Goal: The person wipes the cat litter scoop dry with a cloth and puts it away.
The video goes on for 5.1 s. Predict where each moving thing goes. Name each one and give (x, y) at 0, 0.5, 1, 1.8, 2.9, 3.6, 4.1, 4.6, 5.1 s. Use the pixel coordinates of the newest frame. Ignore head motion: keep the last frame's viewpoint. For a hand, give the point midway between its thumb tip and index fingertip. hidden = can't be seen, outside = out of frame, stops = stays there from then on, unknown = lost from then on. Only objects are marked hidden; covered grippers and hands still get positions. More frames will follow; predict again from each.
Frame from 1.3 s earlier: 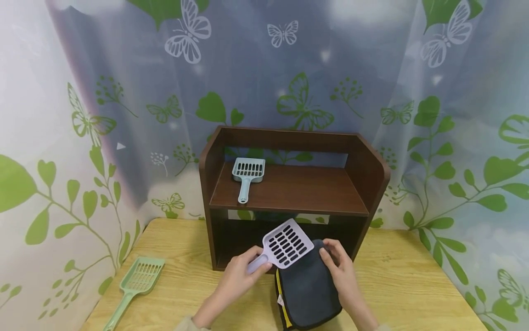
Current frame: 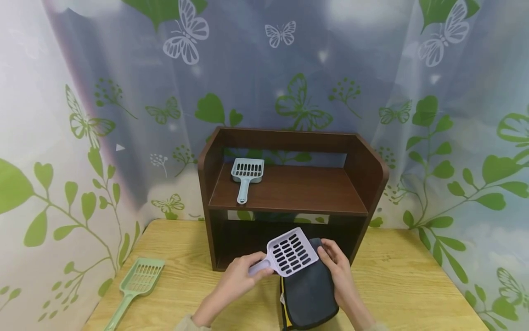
lavender litter scoop: (287, 255) (288, 271) (288, 278) (290, 278) (279, 247) (276, 242) (278, 240) (280, 248) (290, 256)
dark gray cloth with yellow backing: (309, 289) (321, 278) (325, 278) (320, 275) (302, 272) (290, 284) (290, 285) (297, 274) (308, 278)
left hand: (272, 262) (272, 274) (269, 276) (272, 271) (267, 258) (271, 254) (273, 253) (273, 261) (277, 266)
right hand: (315, 240) (310, 232) (299, 242) (287, 246) (313, 230) (289, 248) (292, 246) (306, 232) (316, 230)

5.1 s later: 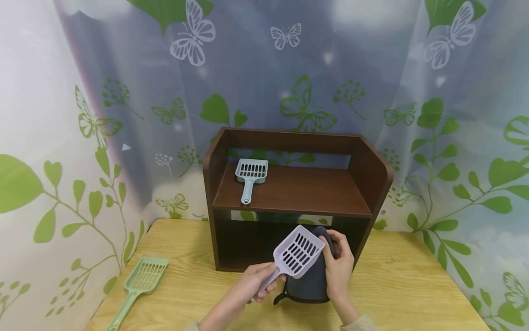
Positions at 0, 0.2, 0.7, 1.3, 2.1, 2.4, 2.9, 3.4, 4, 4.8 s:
lavender litter scoop: (293, 257) (294, 252) (300, 220) (296, 176) stops
left hand: (281, 266) (279, 262) (279, 230) (288, 185) (296, 186) (290, 180) (254, 171) (183, 192) (147, 248) (140, 291)
right hand: (320, 231) (322, 233) (323, 237) (322, 240) (320, 242) (319, 242) (316, 242) (311, 241) (308, 242) (308, 243)

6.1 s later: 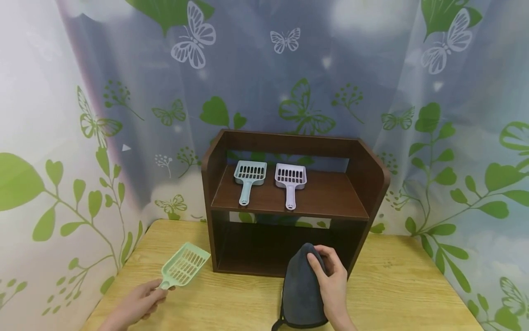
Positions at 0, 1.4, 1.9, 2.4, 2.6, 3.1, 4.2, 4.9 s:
green litter scoop: (180, 269) (257, 268) (274, 267) (272, 268) (272, 269) (279, 267) (283, 264) (275, 253)
dark gray cloth with yellow backing: (303, 289) (314, 271) (304, 257) (307, 251) (310, 253) (315, 259) (318, 252) (305, 250)
left hand: (175, 282) (245, 272) (263, 269) (269, 269) (270, 271) (271, 270) (278, 268) (266, 263)
right hand: (308, 246) (316, 231) (286, 242) (273, 256) (274, 257) (293, 246) (286, 246) (279, 264)

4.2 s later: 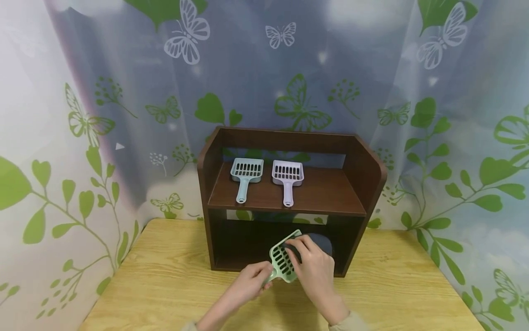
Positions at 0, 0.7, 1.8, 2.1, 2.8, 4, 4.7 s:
green litter scoop: (281, 262) (273, 251) (275, 251) (280, 256) (284, 261) (286, 263) (278, 279)
dark gray cloth with yellow backing: (316, 248) (302, 247) (298, 286) (301, 288) (297, 285) (302, 289) (316, 286)
left hand: (276, 265) (265, 261) (263, 260) (268, 264) (270, 265) (269, 268) (258, 277)
right hand: (284, 244) (277, 261) (309, 237) (308, 237) (304, 230) (305, 230) (297, 245)

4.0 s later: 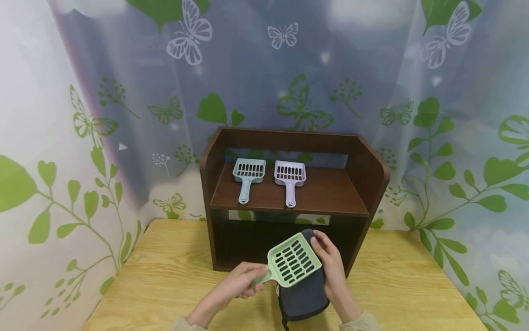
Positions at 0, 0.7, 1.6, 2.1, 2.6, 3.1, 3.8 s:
green litter scoop: (288, 263) (281, 280) (279, 279) (281, 266) (281, 265) (282, 264) (280, 248)
dark gray cloth with yellow backing: (304, 290) (319, 287) (287, 260) (317, 284) (318, 280) (318, 282) (305, 274)
left hand: (271, 268) (261, 277) (268, 271) (265, 266) (262, 267) (265, 266) (270, 258)
right hand: (308, 230) (299, 245) (275, 257) (297, 234) (305, 232) (309, 230) (313, 229)

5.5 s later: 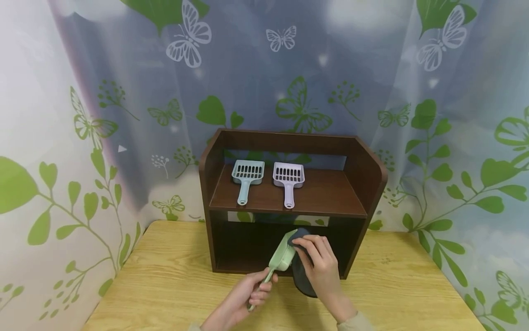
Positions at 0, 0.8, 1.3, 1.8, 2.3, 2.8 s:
green litter scoop: (279, 257) (290, 255) (319, 218) (333, 183) stops
dark gray cloth with yellow backing: (303, 264) (328, 282) (342, 290) (345, 294) (348, 298) (347, 299)
left hand: (272, 268) (277, 262) (300, 229) (323, 192) (331, 185) (335, 186)
right hand: (293, 240) (326, 243) (339, 253) (343, 257) stops

